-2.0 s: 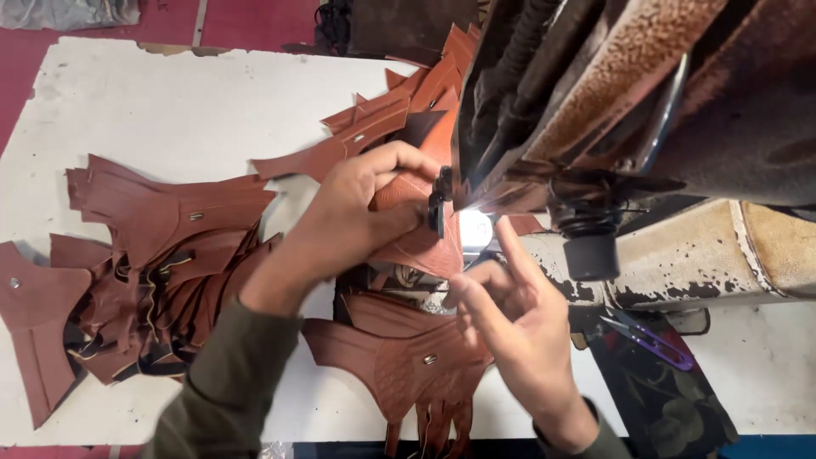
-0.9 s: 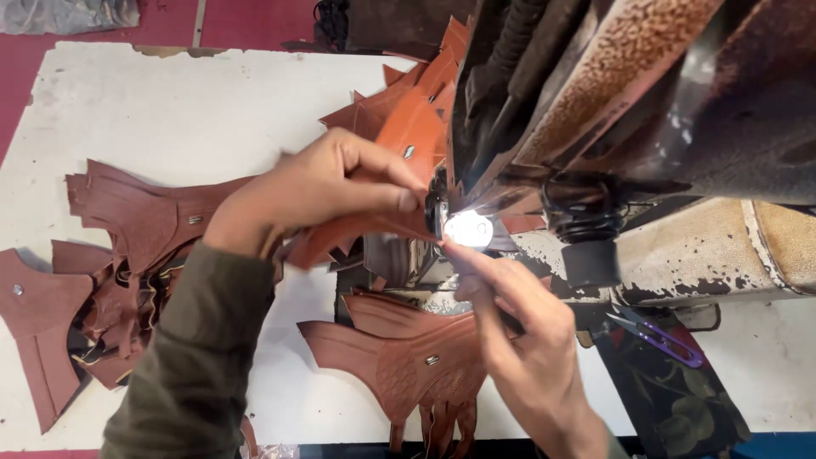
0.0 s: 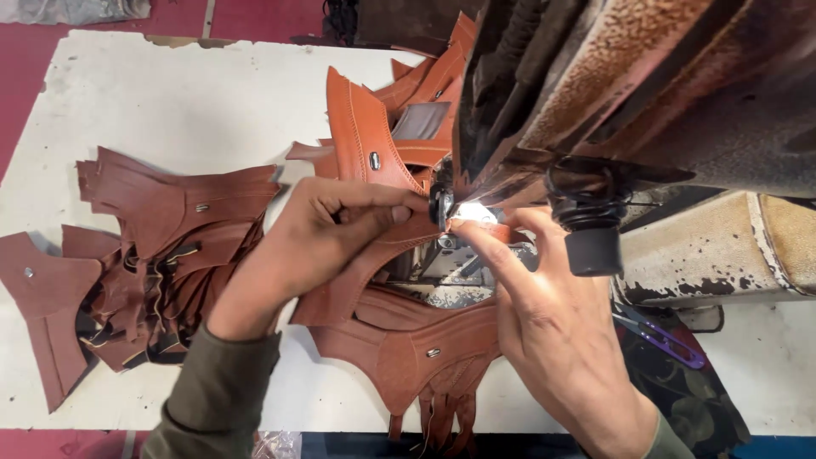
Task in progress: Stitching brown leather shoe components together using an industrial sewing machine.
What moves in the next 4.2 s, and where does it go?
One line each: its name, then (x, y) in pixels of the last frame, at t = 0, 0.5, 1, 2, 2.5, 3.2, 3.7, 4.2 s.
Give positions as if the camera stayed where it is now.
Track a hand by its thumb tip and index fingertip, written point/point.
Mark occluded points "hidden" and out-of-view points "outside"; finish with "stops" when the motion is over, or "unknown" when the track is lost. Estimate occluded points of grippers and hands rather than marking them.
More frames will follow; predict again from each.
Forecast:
brown leather sandal upper: (398, 223) (363, 290) (440, 335) (429, 209) (430, 221) (465, 201) (446, 206) (439, 199)
left hand: (402, 217)/(428, 202) (396, 251)/(412, 230) (398, 270)/(387, 220) (402, 200)/(415, 183) (419, 261)/(422, 213) (414, 213)/(420, 179) (409, 219)/(427, 204) (418, 239)/(432, 221)
right hand: (505, 277)/(460, 217) (515, 294)/(453, 229) (483, 335)/(477, 283) (495, 261)/(475, 238) (460, 302)/(474, 238) (464, 281)/(477, 219) (516, 233)/(508, 198) (544, 255)/(549, 230)

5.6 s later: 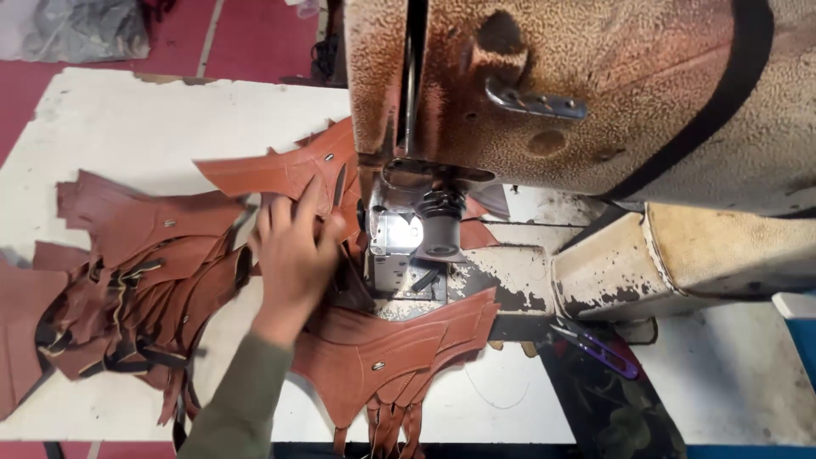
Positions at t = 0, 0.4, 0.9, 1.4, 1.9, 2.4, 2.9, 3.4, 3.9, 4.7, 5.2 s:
brown leather sandal upper: (306, 176) (283, 167) (286, 183) stops
brown leather sandal upper: (351, 370) (351, 370) (356, 376) (364, 379) (353, 264) (357, 223) (350, 218) (337, 226) (352, 258) (363, 284) (370, 248)
left hand: (335, 220)/(316, 179) (339, 235)/(309, 180) (345, 373)/(318, 327) (384, 433)/(355, 361) (317, 274)/(280, 187) (337, 202)/(341, 195) (333, 192)/(339, 188) (308, 209)/(324, 204) (318, 260)/(329, 243) (300, 243)/(304, 220) (304, 218)/(317, 204)
right hand: (540, 444)/(555, 371) (441, 249)/(430, 230) (471, 289)/(473, 276) (411, 433)/(417, 387) (373, 292)/(387, 243) (347, 288)/(365, 255) (339, 281)/(347, 249) (369, 265)/(340, 225) (394, 278)/(339, 222) (338, 320)/(354, 259) (366, 275)/(372, 211)

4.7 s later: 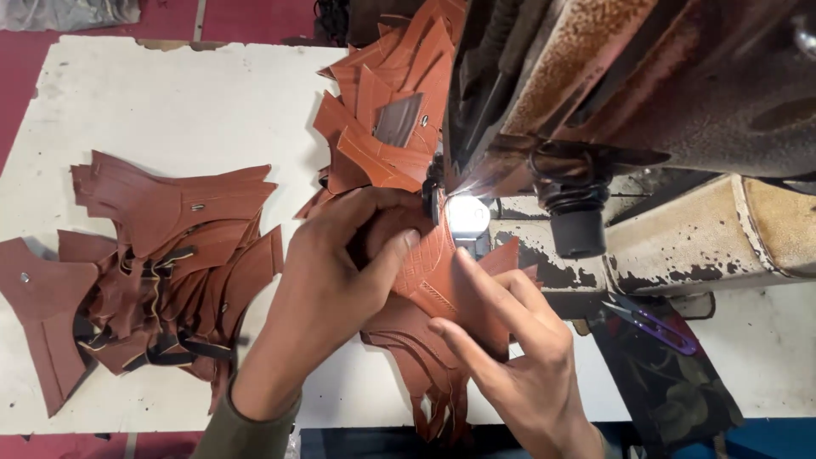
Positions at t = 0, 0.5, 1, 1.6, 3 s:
brown leather sandal upper: (427, 270) (422, 181) (406, 182) (445, 196) (427, 180)
left hand: (404, 237)/(405, 208) (398, 205)/(412, 187) (389, 208)/(407, 193) (412, 239)/(408, 204) (406, 235)/(415, 214)
right hand: (444, 323)/(463, 251) (468, 268)/(475, 192) (490, 255)/(455, 232) (457, 275)/(462, 217) (522, 224)/(539, 218)

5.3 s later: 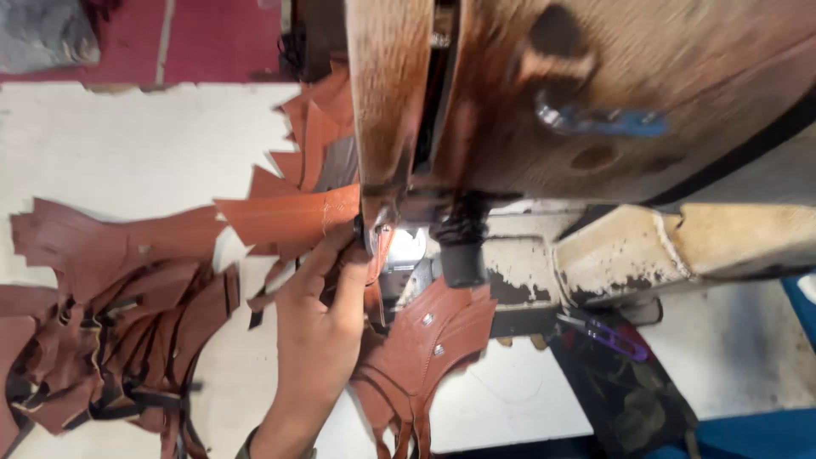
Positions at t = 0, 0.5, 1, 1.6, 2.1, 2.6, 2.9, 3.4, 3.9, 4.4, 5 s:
brown leather sandal upper: (351, 229) (290, 225) (255, 192) stops
brown leather sandal upper: (408, 347) (408, 347) (396, 342) (347, 342) (355, 247) (345, 228) (344, 223) (332, 238) (358, 285) (370, 303) (369, 256)
left hand: (361, 252)/(363, 230) (339, 266)/(327, 235) (392, 345)/(363, 325) (339, 357)/(304, 310) (325, 233)/(339, 213) (324, 219)/(338, 210) (326, 203)/(341, 200) (302, 234)/(317, 224) (326, 307)/(334, 272) (319, 284)/(316, 247) (308, 255)/(321, 237)

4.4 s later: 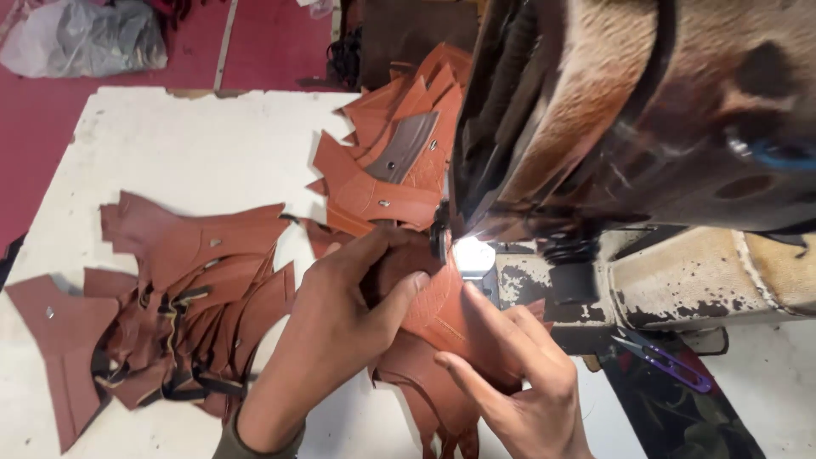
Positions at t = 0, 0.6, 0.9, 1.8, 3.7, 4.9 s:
brown leather sandal upper: (433, 300) (437, 251) (427, 250) (437, 236) (426, 219) (343, 221)
left hand: (421, 276)/(415, 237) (412, 245)/(424, 228) (405, 244)/(410, 224) (422, 244)/(429, 210) (432, 244)/(441, 216) (345, 231)/(340, 210)
right hand: (443, 359)/(471, 281) (487, 296)/(478, 238) (494, 288)/(472, 269) (463, 305)/(473, 250) unknown

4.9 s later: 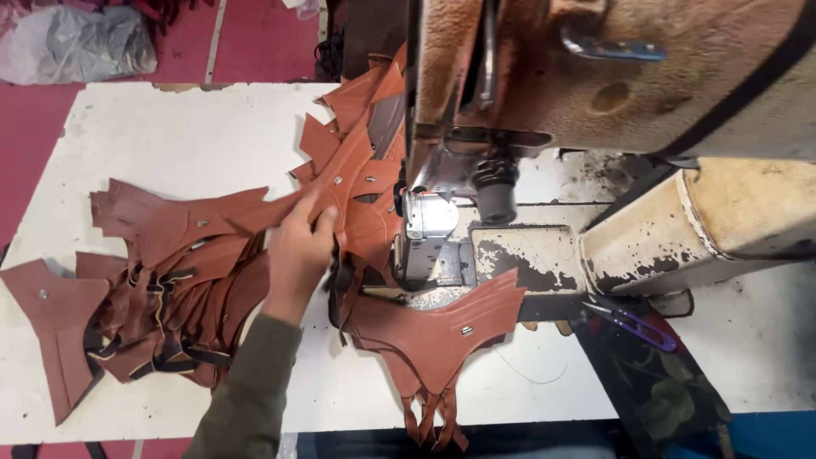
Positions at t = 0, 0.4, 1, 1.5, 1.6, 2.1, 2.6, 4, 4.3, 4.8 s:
brown leather sandal upper: (319, 204) (305, 215) stops
brown leather sandal upper: (433, 342) (433, 342) (439, 353) (397, 373) (374, 337) (382, 214) (379, 210) (395, 263) (398, 267) (399, 246)
left hand: (321, 213)/(317, 196) (473, 237)/(429, 212) (447, 391)/(424, 330) (392, 388)/(363, 359) (378, 347)/(352, 323) (366, 192)/(380, 172) (373, 188)/(387, 174) (373, 252)/(371, 218) (353, 207)/(346, 164) (357, 200)/(373, 189)

